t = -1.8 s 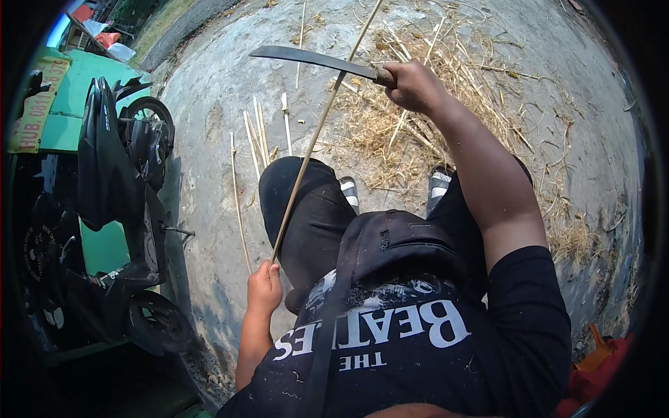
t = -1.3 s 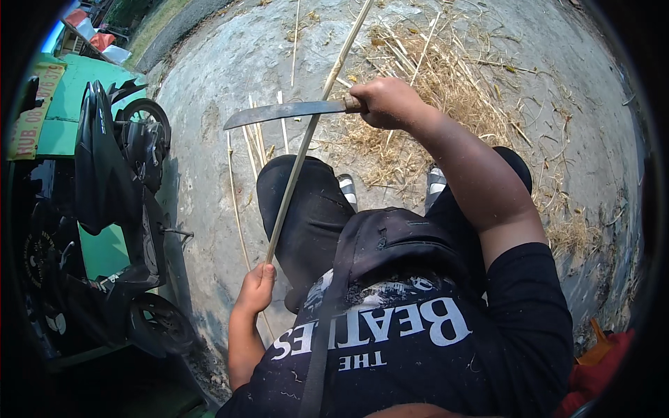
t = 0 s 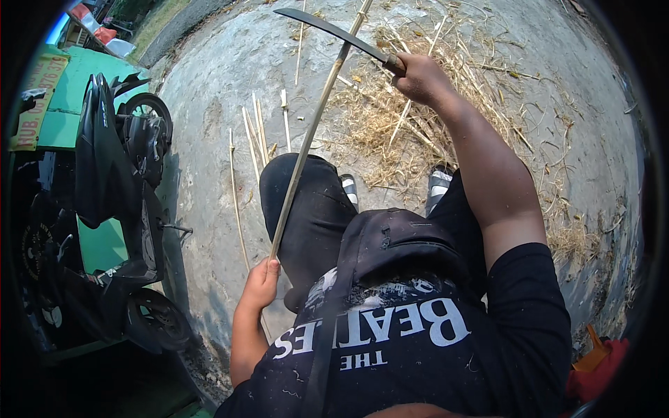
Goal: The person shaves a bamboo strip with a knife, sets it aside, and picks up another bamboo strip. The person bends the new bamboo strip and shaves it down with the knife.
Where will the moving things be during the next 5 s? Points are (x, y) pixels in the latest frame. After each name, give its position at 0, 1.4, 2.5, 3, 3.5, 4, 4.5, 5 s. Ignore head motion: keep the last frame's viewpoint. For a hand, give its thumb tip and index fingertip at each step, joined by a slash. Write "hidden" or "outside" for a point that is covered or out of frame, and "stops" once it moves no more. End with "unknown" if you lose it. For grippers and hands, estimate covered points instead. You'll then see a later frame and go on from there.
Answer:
long knife with wooden handle: (348, 38) (336, 63) (314, 109) (320, 120) (340, 73) (357, 55) (348, 55) (315, 80)
long bamboo strip: (313, 130) (319, 145) (319, 140) (322, 145) (327, 144) (331, 146) (330, 143) (314, 138)
right hand: (398, 78)/(395, 70) (387, 93)/(386, 89) (377, 102)/(374, 96) (388, 109)/(383, 105) (397, 96)/(391, 92) (400, 83)/(398, 81) (399, 86)/(399, 83) (377, 95)/(375, 92)

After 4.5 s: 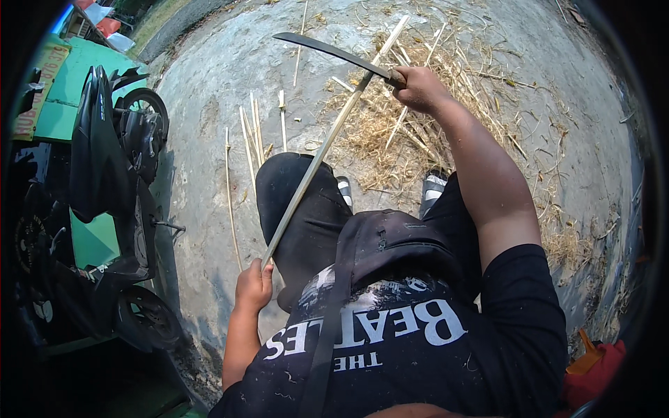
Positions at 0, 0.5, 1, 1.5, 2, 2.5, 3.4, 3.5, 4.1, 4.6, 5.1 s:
long knife with wooden handle: (347, 56) (313, 81) (314, 90) (332, 67) (359, 49) (361, 38) (365, 30) (348, 56) (435, 15) (454, 11) (342, 76)
long bamboo strip: (326, 144) (310, 139) (309, 136) (314, 137) (324, 142) (325, 141) (318, 132) (317, 135) (330, 141) (321, 133) (321, 140)
right hand: (396, 89)/(397, 85) (374, 97)/(373, 94) (380, 94)/(378, 91) (390, 89)/(385, 82) (402, 81)/(402, 77) (405, 69)/(404, 69) (414, 62)/(413, 57) (409, 67)/(412, 65) (449, 62)/(452, 60) (441, 42)/(447, 41) (401, 93)/(394, 87)

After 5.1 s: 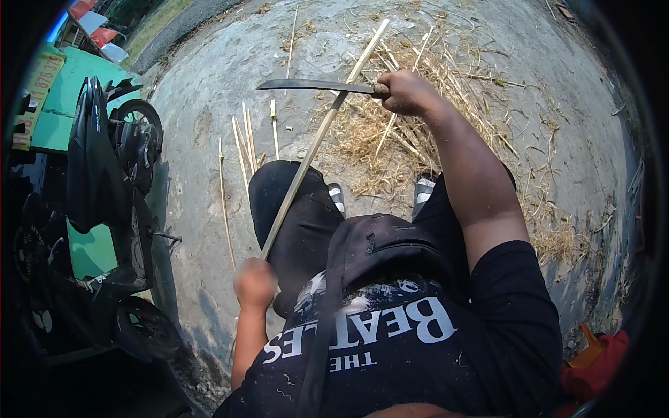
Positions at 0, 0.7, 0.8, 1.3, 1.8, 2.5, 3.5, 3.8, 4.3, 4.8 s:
long knife with wooden handle: (330, 86) (329, 65) (342, 71) (340, 83) (326, 93) (309, 141) (335, 82) (359, 65) (305, 145) (368, 49)
long bamboo strip: (313, 149) (312, 146) (319, 146) (304, 161) (304, 164) (304, 166) (288, 165) (308, 168) (304, 162) (315, 164)
left hand: (265, 262)/(260, 265) (268, 260)/(262, 269) (268, 259)/(260, 268) (258, 275)/(251, 284) (251, 286)/(246, 294) (247, 280)/(242, 288) (230, 294)/(230, 303) (233, 300)/(231, 306) (238, 288)/(235, 298) (243, 283)/(239, 295)
right hand: (388, 100)/(382, 95) (375, 102)/(373, 100) (395, 89)/(392, 86) (393, 97)/(390, 94) (381, 109)/(380, 106) (363, 119)/(362, 116) (387, 101)/(383, 96) (401, 91)/(399, 90) (357, 124)/(359, 122) (406, 85)/(407, 82)

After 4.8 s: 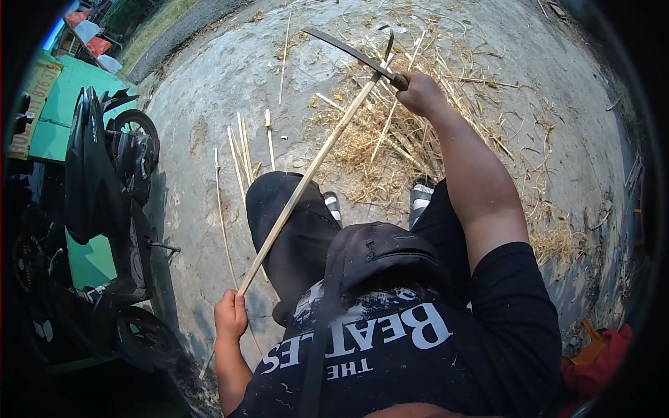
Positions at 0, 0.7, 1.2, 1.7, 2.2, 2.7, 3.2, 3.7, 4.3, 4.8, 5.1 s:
long knife with wooden handle: (362, 57) (470, 35) (312, 62) (298, 82) (315, 63) (288, 172) (297, 154) (307, 118) (287, 152) (296, 146) (308, 102)
long bamboo strip: (310, 173) (296, 164) (292, 145) (311, 155) (308, 164) (310, 153) (309, 153) (310, 156) (300, 165) (289, 167) (284, 169)
left hand: (242, 292)/(238, 304) (245, 293)/(244, 304) (273, 270)/(267, 280) (277, 251)/(264, 264) (264, 301)/(250, 297) (272, 286)/(268, 283) (271, 284)/(268, 276) (269, 284)/(265, 274) (265, 287)/(261, 277) (246, 306)/(243, 297) (237, 319)/(232, 309)
right hand: (399, 93)/(400, 89) (448, 70)/(452, 75) (339, 115)/(341, 107) (340, 133)/(334, 124) (340, 124)/(330, 115) (344, 155)/(344, 148) (351, 140)/(352, 138) (358, 122)/(358, 118) (349, 131)/(348, 127) (361, 124)/(358, 120) (367, 121)/(363, 117)

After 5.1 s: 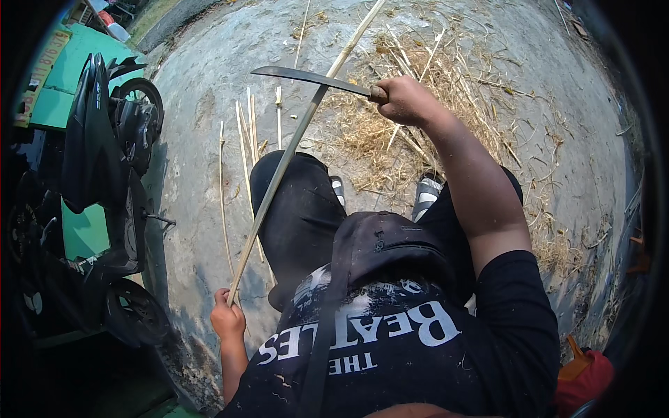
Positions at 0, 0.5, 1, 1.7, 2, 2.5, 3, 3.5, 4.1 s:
long knife with wooden handle: (325, 80) (303, 125) (307, 137) (370, 54) (372, 52) (342, 79) (375, 75) (371, 55) (332, 97)
long bamboo strip: (292, 147) (306, 156) (306, 162) (310, 157) (308, 154) (301, 152) (302, 166) (289, 159) (282, 173)
left hand: (230, 299)/(226, 288) (231, 297)/(228, 283) (227, 298)/(224, 282) (222, 295)/(220, 278) (224, 292)/(222, 276) (216, 295)/(214, 281) (204, 293)/(203, 279) (202, 302)/(199, 288) (187, 313)/(184, 301)
right hand: (384, 107)/(381, 103) (371, 126)/(366, 121) (375, 123)/(371, 118) (410, 98)/(406, 95) (408, 95)/(405, 94) (399, 99)/(393, 94) (412, 96)/(407, 93) (411, 92)/(408, 88) (389, 102)/(390, 100)

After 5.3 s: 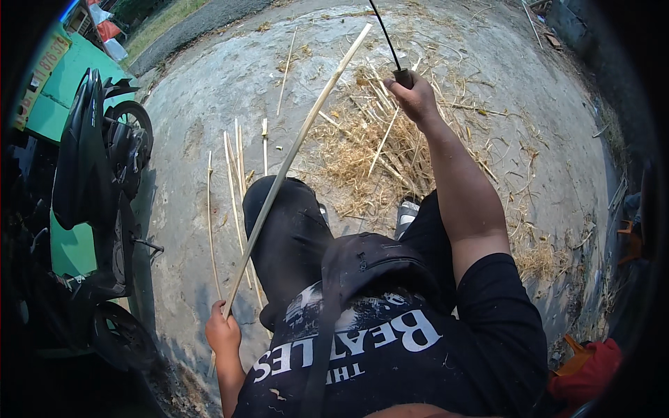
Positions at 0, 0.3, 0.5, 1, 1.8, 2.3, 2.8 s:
long knife with wooden handle: (389, 42) (307, 112) (285, 161) (275, 178) (321, 85) (391, 46) (446, 39)
long bamboo strip: (283, 171) (287, 165) (292, 172) (293, 181) (297, 165) (228, 205) (236, 224)
left hand: (227, 314)/(221, 302) (259, 303)/(252, 298) (258, 299)/(256, 295) (256, 293)/(253, 303) (249, 292)/(255, 303) (239, 306)/(237, 307) (232, 262)/(233, 266)
right hand: (387, 83)/(395, 84) (354, 143)/(359, 133) (339, 170)/(342, 159) (330, 164)/(330, 158) (360, 120)/(357, 114) (393, 91)/(396, 91) (445, 89)/(451, 90)

